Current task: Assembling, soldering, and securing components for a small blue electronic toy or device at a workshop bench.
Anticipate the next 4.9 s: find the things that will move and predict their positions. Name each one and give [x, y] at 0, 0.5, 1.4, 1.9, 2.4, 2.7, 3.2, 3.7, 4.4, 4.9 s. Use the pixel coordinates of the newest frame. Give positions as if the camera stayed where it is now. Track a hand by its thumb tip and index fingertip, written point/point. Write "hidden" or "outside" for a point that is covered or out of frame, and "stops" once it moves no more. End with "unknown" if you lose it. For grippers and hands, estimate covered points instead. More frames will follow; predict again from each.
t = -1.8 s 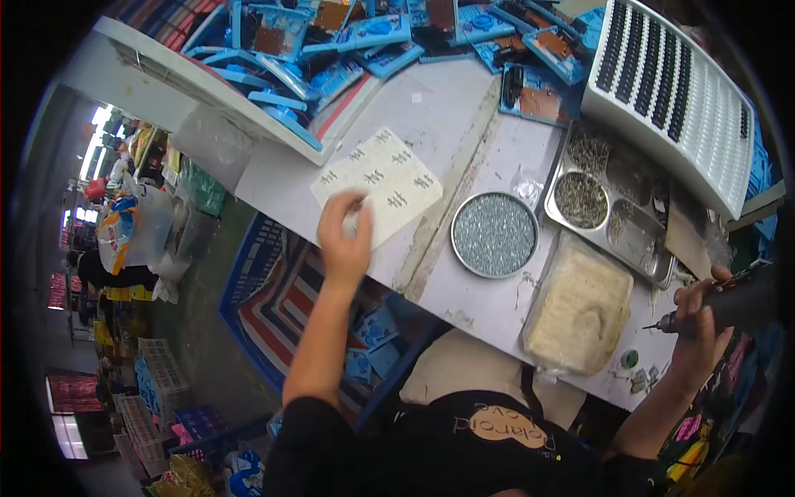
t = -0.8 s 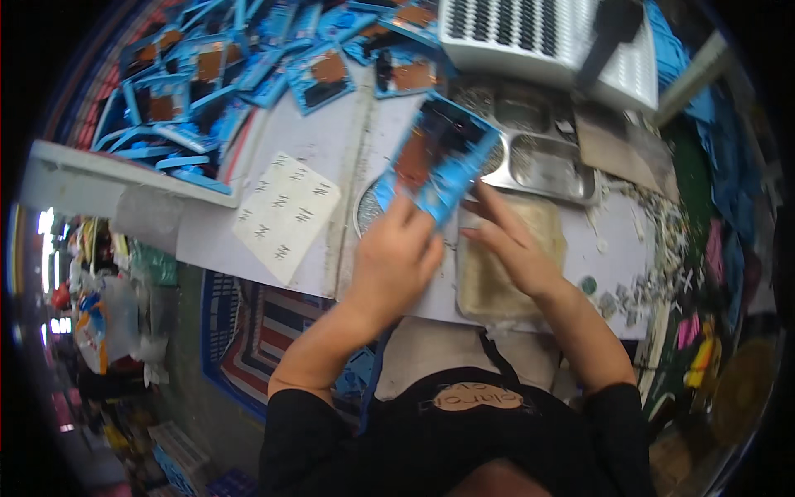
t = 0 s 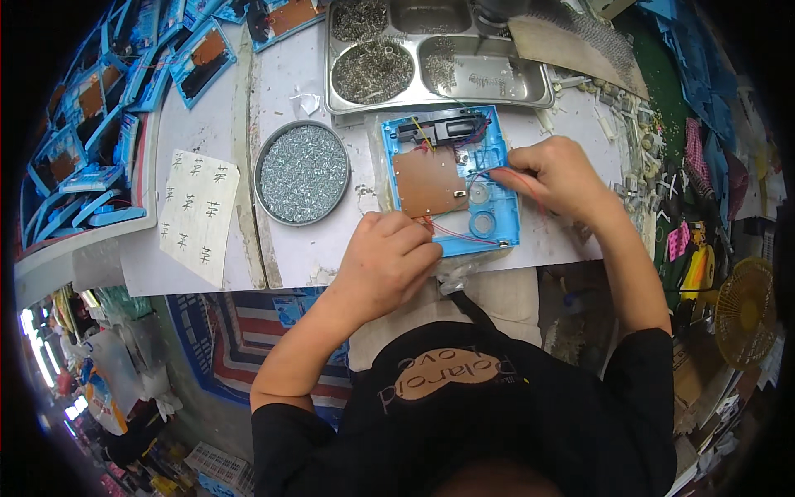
left hand: [426, 264]/[434, 254] [442, 261]/[447, 234] [443, 220]/[439, 214] [453, 223]/[449, 212] [442, 218]/[438, 209] [444, 219]/[444, 212] [445, 218]/[445, 213] [387, 212]/[384, 198] [429, 216]/[428, 206] [428, 211]/[425, 194]
right hand: [494, 175]/[525, 182] [492, 189]/[490, 160] [489, 229]/[496, 218] [481, 240]/[489, 229] [463, 178]/[464, 162] [472, 192]/[474, 178] [481, 208]/[475, 192] [489, 197]/[487, 186] [486, 201]/[484, 187] [492, 200]/[489, 187]

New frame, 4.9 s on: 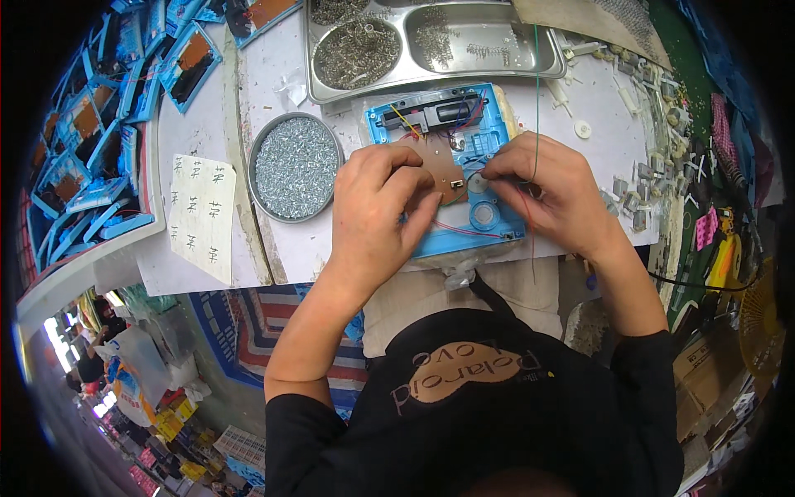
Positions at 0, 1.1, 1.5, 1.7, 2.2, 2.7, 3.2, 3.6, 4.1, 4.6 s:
left hand: [430, 199]/[424, 182] [441, 210]/[436, 196] [435, 207]/[430, 198] [435, 206]/[430, 195] [439, 206]/[432, 195] [453, 229]/[456, 205] [473, 259]/[492, 243] [418, 236]/[413, 227] [421, 274]/[416, 275] [419, 262]/[414, 244]
right hand: [500, 185]/[495, 172] [480, 164]/[480, 148] [476, 168]/[483, 162] [472, 164]/[477, 163] [460, 167]/[477, 158] [499, 242]/[500, 227] [498, 215]/[481, 197] [488, 234]/[466, 207] [443, 256]/[431, 232] [435, 267]/[423, 242]

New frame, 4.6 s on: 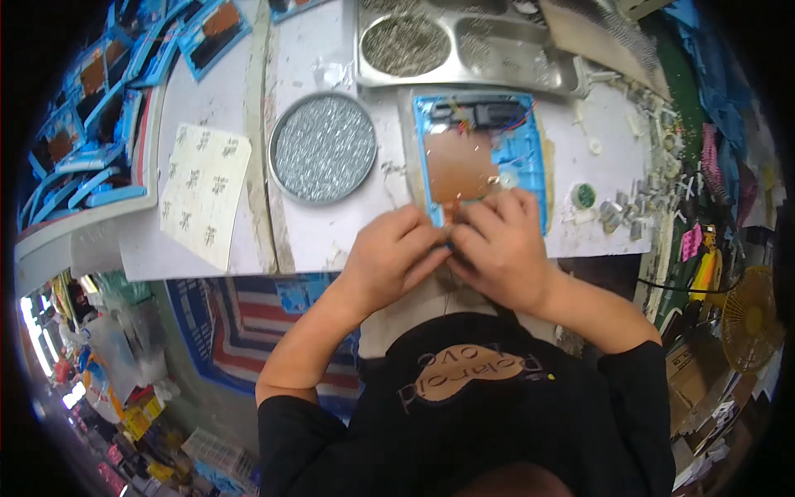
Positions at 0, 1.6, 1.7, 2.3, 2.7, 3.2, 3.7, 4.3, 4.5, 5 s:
small round speaker: [583, 195] [506, 215] [507, 216] [508, 216] [509, 215] [514, 211] stops
small white plastic plunger: hidden hidden hidden hidden hidden hidden hidden [623, 148] [610, 163] [599, 172]
left hand: [440, 255]/[439, 237] [428, 259]/[435, 239] [428, 259]/[436, 239] [429, 263]/[438, 242] [429, 262]/[438, 241] [442, 255]/[450, 235] [464, 246]/[475, 225] [447, 102]/[446, 89] [511, 68]/[513, 59] [474, 44]/[468, 37]
right hand: [456, 261]/[450, 233] [521, 225]/[519, 208] [521, 223]/[519, 207] [523, 226]/[516, 203] [508, 214]/[500, 192] [553, 216]/[554, 198] [635, 175]/[637, 166] [621, 158]/[622, 143] [613, 177]/[614, 155] [604, 190]/[606, 165]

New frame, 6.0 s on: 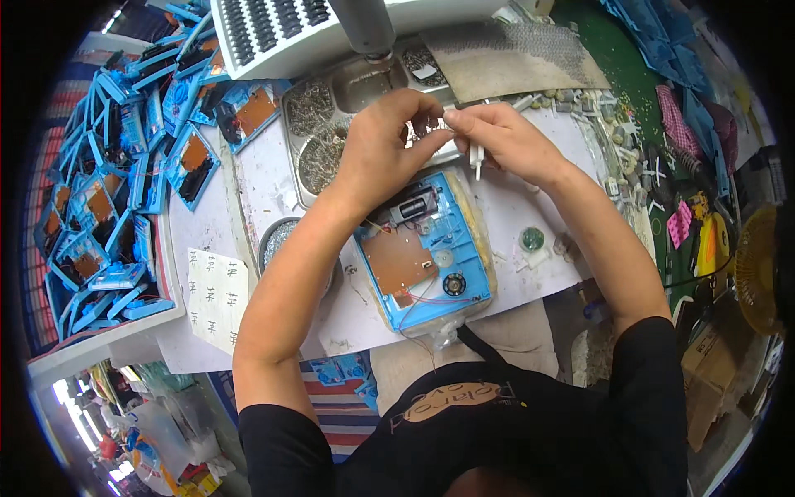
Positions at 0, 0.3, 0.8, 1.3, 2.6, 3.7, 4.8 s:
small white plastic plunger: [477, 153] [467, 145] [467, 121] [456, 136] [453, 134] stops
small tangle of metal springs: [429, 127] [418, 113] [392, 106] [413, 115] [424, 115] [419, 112] [425, 115]
left hand: [445, 135]/[434, 115] [422, 121]/[423, 110] [418, 119]/[407, 89] [425, 125]/[414, 101] [421, 115]/[419, 125] [429, 114]/[424, 112] [424, 117]/[421, 113]
right hand: [455, 123]/[464, 150] [434, 114]/[433, 121] [434, 101]/[441, 95] [429, 110]/[437, 127] [433, 115]/[435, 103] [430, 100]/[437, 125] [427, 102]/[438, 129]

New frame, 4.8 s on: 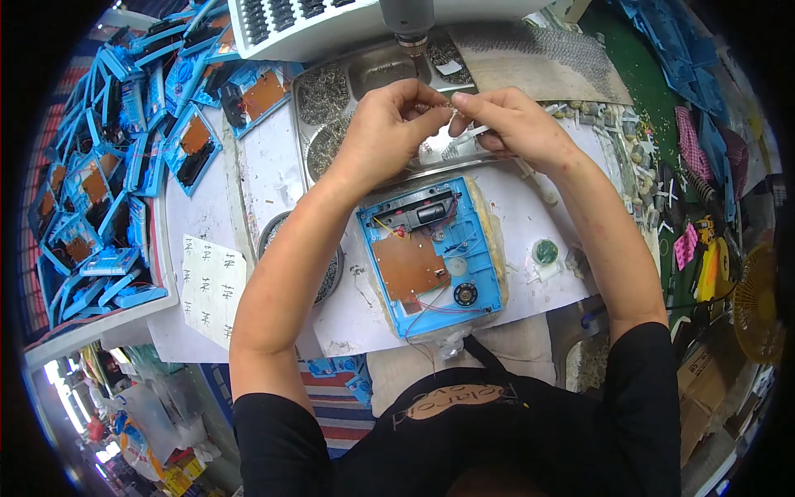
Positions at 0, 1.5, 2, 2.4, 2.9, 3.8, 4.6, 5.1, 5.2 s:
small white plastic plunger: [477, 132] [503, 127] [483, 131] [481, 127] [478, 121] [485, 148] [485, 155] [481, 144] [480, 149]
small tangle of metal springs: [447, 114] [425, 136] [444, 108] [423, 121] [453, 116] hidden [445, 119] [440, 119] [447, 120]
left hand: [447, 116]/[443, 111] [448, 104]/[448, 130] [443, 115]/[439, 117] [433, 102]/[428, 126] [454, 113]/[446, 133] [463, 134]/[437, 122] [426, 111]/[428, 126] [454, 123]/[450, 126] [444, 114]/[447, 130]
right hand: [452, 101]/[460, 130] [471, 122]/[476, 108] [457, 103]/[458, 107] [459, 117]/[461, 100] [455, 88]/[461, 118] [444, 114]/[451, 141] [462, 128]/[469, 111] [454, 104]/[459, 134] [453, 118]/[450, 132]

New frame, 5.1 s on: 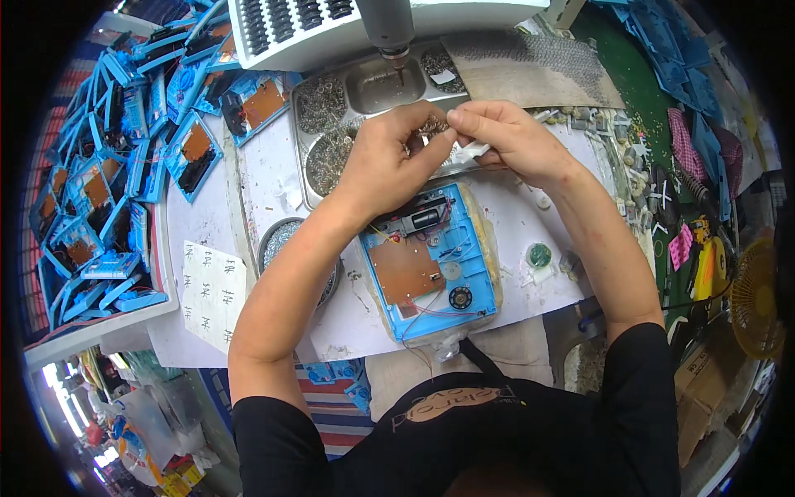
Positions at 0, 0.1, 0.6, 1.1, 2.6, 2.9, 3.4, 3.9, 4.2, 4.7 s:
small white plastic plunger: [475, 150] [474, 155] [480, 157] [476, 142] hidden hidden [576, 434] [552, 425] [569, 395] [563, 325]
left hand: [448, 131]/[445, 134] [439, 122]/[442, 137] [442, 124]/[440, 141] [445, 131]/[441, 126] [431, 323]/[428, 323] [515, 387]/[520, 376] [569, 427]/[578, 418] [520, 427]/[521, 422] [440, 338]/[431, 316] [456, 243]/[448, 237]
right hand: [448, 112]/[453, 141] [447, 125]/[445, 139] [461, 124]/[456, 121] [451, 106]/[462, 138] [483, 356]/[496, 331] [523, 406]/[548, 387] [565, 443]/[579, 430] [551, 431]/[551, 419] [570, 405]/[558, 383] [571, 337]/[552, 311]

